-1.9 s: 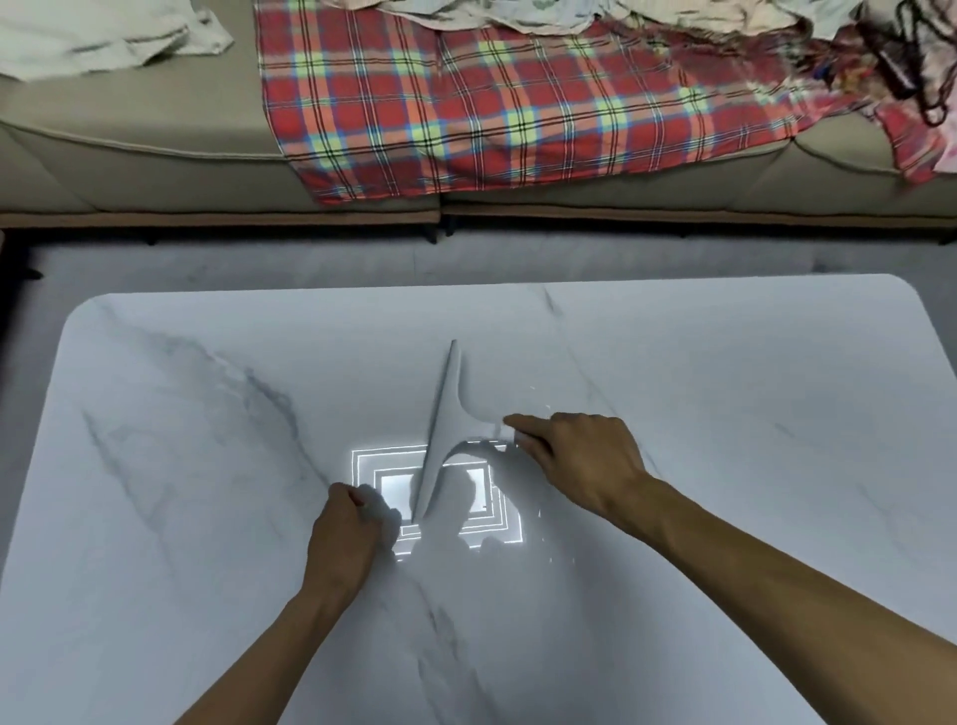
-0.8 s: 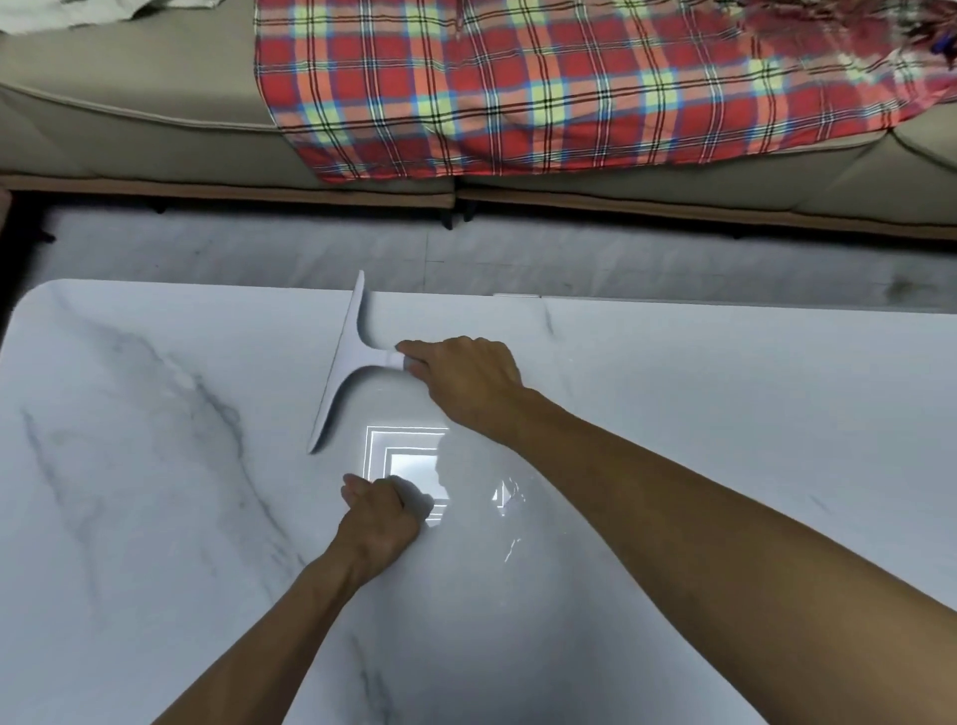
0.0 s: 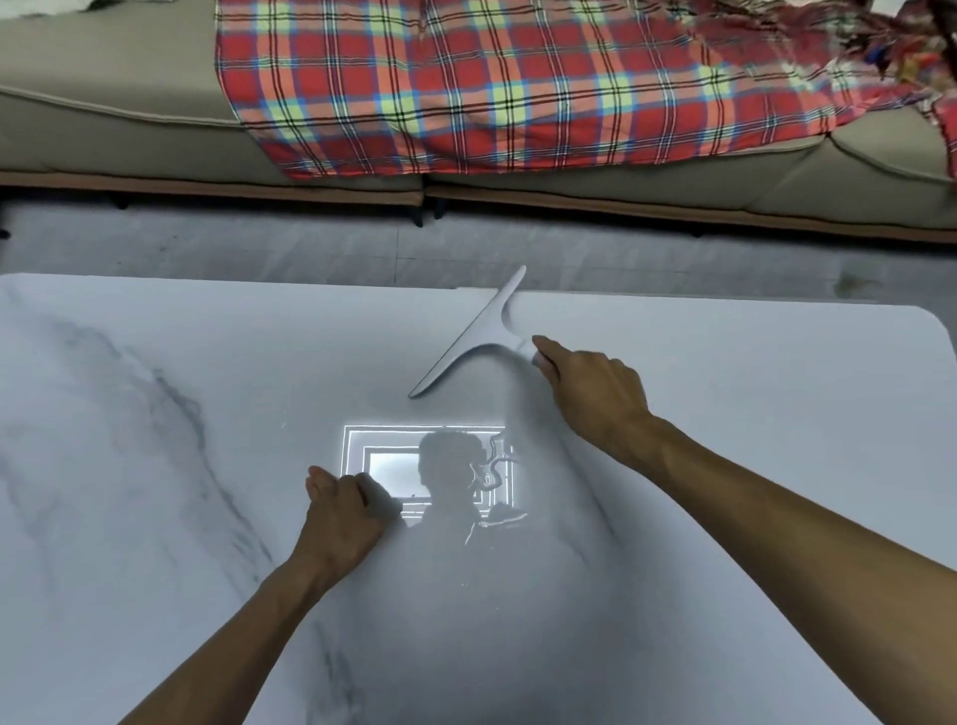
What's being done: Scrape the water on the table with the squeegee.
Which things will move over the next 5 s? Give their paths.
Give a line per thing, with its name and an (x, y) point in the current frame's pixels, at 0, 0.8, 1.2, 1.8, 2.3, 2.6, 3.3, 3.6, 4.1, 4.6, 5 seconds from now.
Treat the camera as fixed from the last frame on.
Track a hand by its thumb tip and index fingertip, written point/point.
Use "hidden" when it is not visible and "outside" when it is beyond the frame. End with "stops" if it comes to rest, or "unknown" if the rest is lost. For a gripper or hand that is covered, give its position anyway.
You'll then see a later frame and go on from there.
white squeegee: (487, 330) (318, 311) (332, 464) (53, 659) (365, 574) (288, 670) (584, 557) (465, 493) (644, 468) (481, 350) (569, 375)
left hand: (380, 510)/(369, 491) (190, 574)/(166, 572) (138, 597)/(145, 596) (14, 663)/(25, 637) (142, 683)/(136, 676) (180, 686)/(186, 674) (370, 649)/(358, 635) (380, 603)/(377, 586) (452, 520)/(450, 500) (430, 565)/(438, 510) (479, 545)/(464, 531)
right hand: (545, 356)/(533, 343) (347, 352)/(349, 335) (413, 507)/(385, 460) (143, 648)/(115, 623) (447, 600)/(430, 558) (363, 689)/(354, 629) (662, 561)/(624, 527) (534, 488)/(502, 466) (721, 476)/(684, 445) (546, 365)/(519, 342) (656, 405)/(617, 368)

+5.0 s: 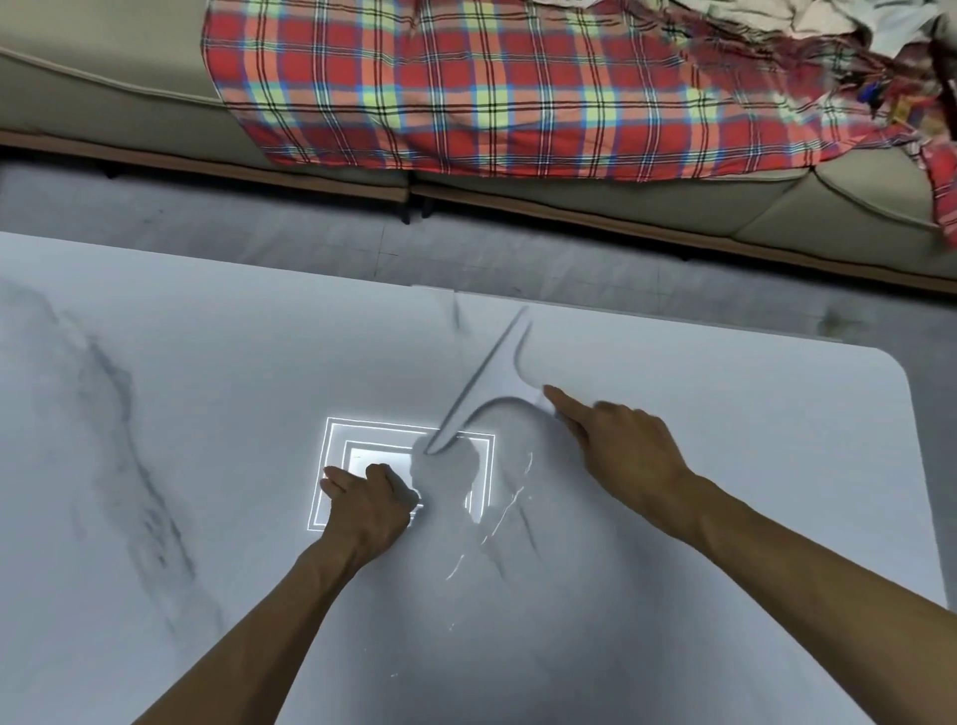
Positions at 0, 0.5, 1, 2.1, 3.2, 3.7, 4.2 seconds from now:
white squeegee: (499, 380) (526, 321) (622, 383) (538, 432) (257, 717) (392, 722) outside
left hand: (395, 544)/(383, 529) (409, 497)/(411, 494) (431, 551)/(436, 556) (355, 589)/(352, 598) outside outside outside
right hand: (583, 418)/(548, 378) (585, 355)/(572, 334) (680, 426)/(665, 389) (589, 508)/(572, 456) outside/(348, 708) outside/(467, 710) outside

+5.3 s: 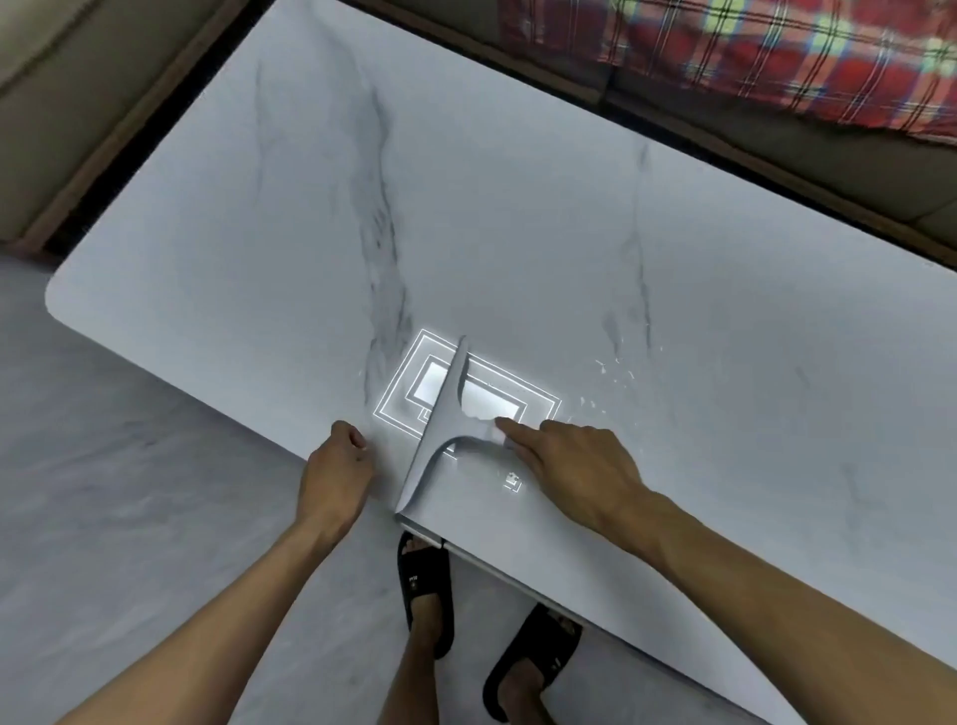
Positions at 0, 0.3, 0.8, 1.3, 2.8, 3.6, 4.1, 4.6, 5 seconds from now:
white squeegee: (450, 423) (463, 449) (537, 478) (543, 516) (510, 530) (747, 505) (557, 436) (770, 450) (600, 350)
left hand: (354, 456)/(360, 448) (388, 499)/(386, 484) (394, 494)/(400, 483) (426, 527)/(424, 508) (451, 528)/(449, 513) (546, 493)/(544, 494) (495, 457)/(494, 448) (543, 431)/(538, 424) (535, 397)/(537, 385)
right hand: (512, 444)/(490, 421) (539, 469)/(513, 439) (601, 510)/(575, 473) (648, 571)/(607, 529) (574, 528)/(544, 508) (845, 546)/(804, 513) (640, 453)/(597, 427) (857, 482)/(817, 455) (680, 362)/(648, 348)

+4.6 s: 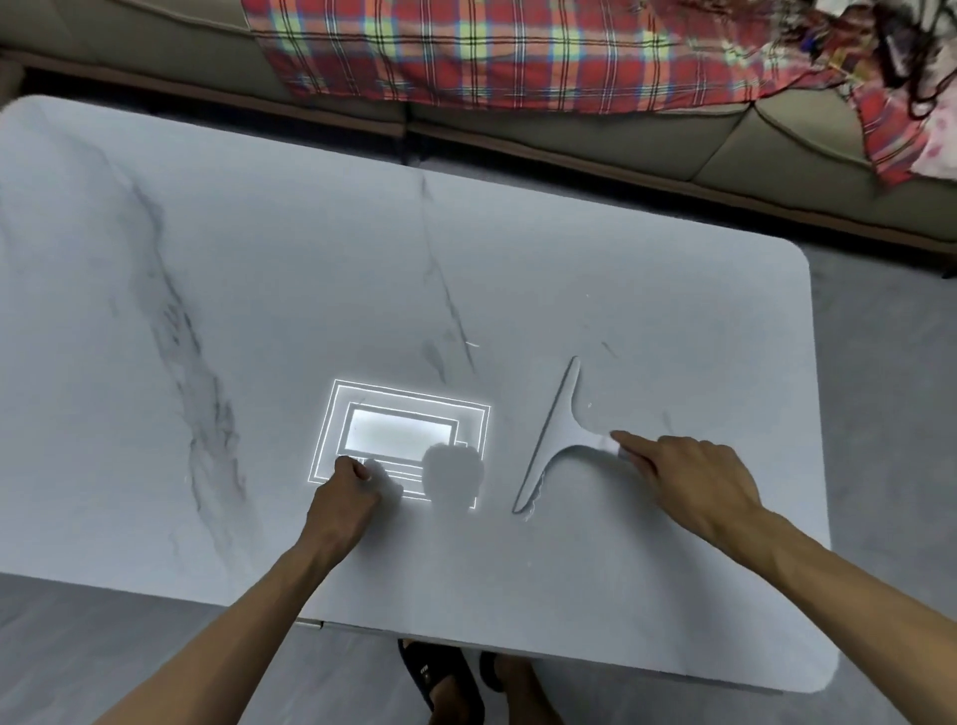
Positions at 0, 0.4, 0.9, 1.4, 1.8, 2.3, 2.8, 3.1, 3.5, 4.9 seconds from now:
white squeegee: (564, 432) (399, 386) (562, 339) (352, 382) (533, 300) (483, 253) (565, 200) (527, 192) (627, 256) (640, 223)
left hand: (370, 479)/(366, 473) (357, 448)/(357, 435) (391, 430)/(389, 423) (304, 402)/(304, 393) (409, 327)/(407, 335) (465, 329)/(454, 326) (448, 348)/(458, 344) (426, 321)/(433, 343) (451, 345)/(469, 352) (503, 402)/(498, 390)
right hand: (628, 440)/(603, 423) (474, 375)/(446, 370) (628, 348)/(602, 333) (438, 358)/(392, 354) (612, 304)/(588, 291) (545, 257)/(522, 248) (615, 207)/(598, 201) (578, 208)/(562, 204) (684, 273)/(666, 277) (675, 265)/(660, 236)

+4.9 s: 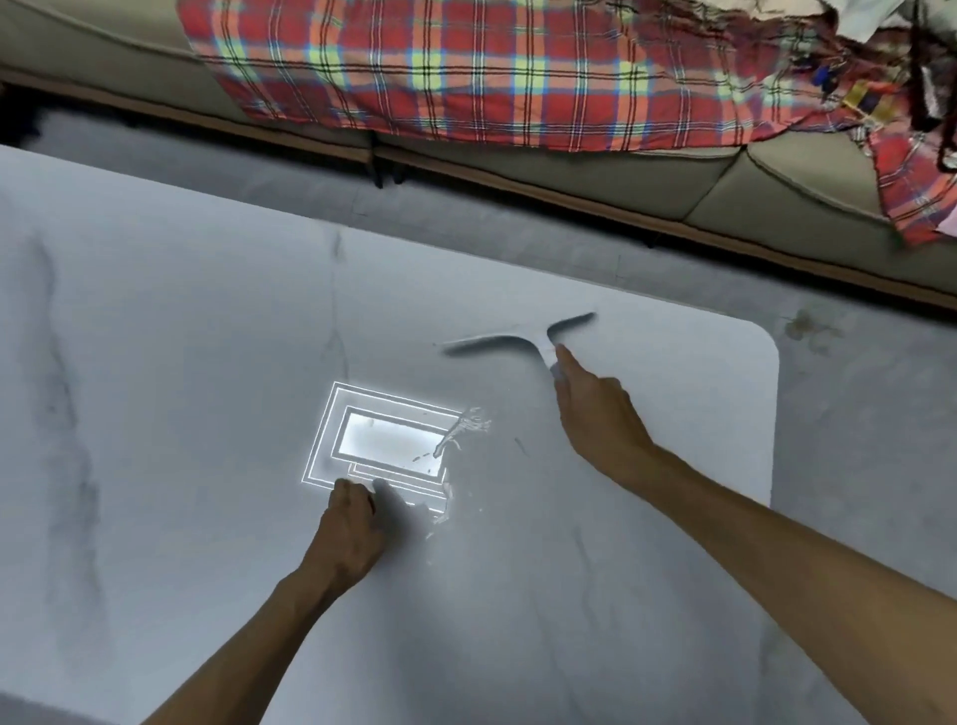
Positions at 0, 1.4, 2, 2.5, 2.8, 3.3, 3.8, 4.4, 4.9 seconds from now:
white squeegee: (531, 332) (514, 540) (282, 578) (480, 617) (296, 676) (491, 691) outside (489, 702) outside
left hand: (370, 520)/(367, 505) (316, 642)/(319, 651) (261, 656)/(257, 671) (298, 663)/(295, 674) (257, 674)/(257, 686) (290, 707)/(294, 706) outside outside outside
right hand: (565, 387)/(556, 346) (584, 588)/(559, 542) (345, 574)/(322, 555) (541, 649)/(512, 604) (386, 693)/(335, 669) outside/(529, 678) outside/(197, 717) outside/(540, 690) outside

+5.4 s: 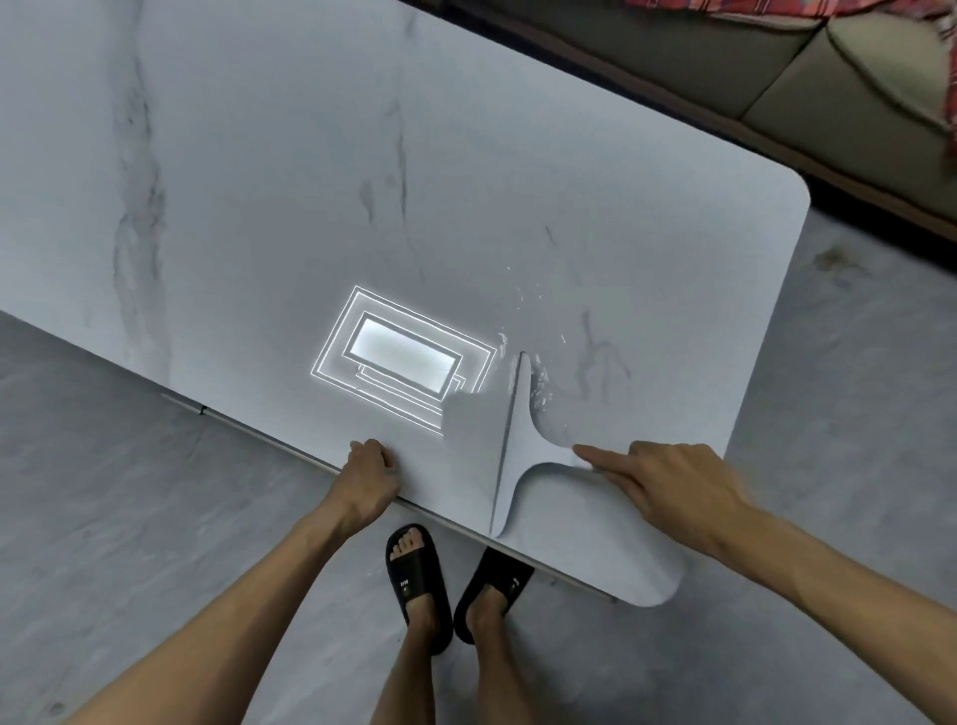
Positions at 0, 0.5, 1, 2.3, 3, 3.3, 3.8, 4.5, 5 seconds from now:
white squeegee: (526, 447) (488, 469) (463, 421) (365, 362) (544, 257) (566, 245) (595, 148) (545, 184) (545, 147)
left hand: (381, 480)/(389, 470) (391, 479)/(398, 472) (372, 433)/(381, 417) (320, 363)/(316, 353) (465, 279)/(459, 275) (469, 275)/(470, 268) (519, 205)/(507, 215) (450, 230)/(453, 225) (456, 174)/(453, 169)
right hand: (607, 461)/(573, 437) (575, 487)/(539, 467) (536, 429)/(507, 411) (457, 341)/(400, 333) (616, 278)/(587, 251) (647, 274)/(619, 245) (654, 173)/(633, 153) (633, 215)/(595, 182) (614, 168)/(585, 143)

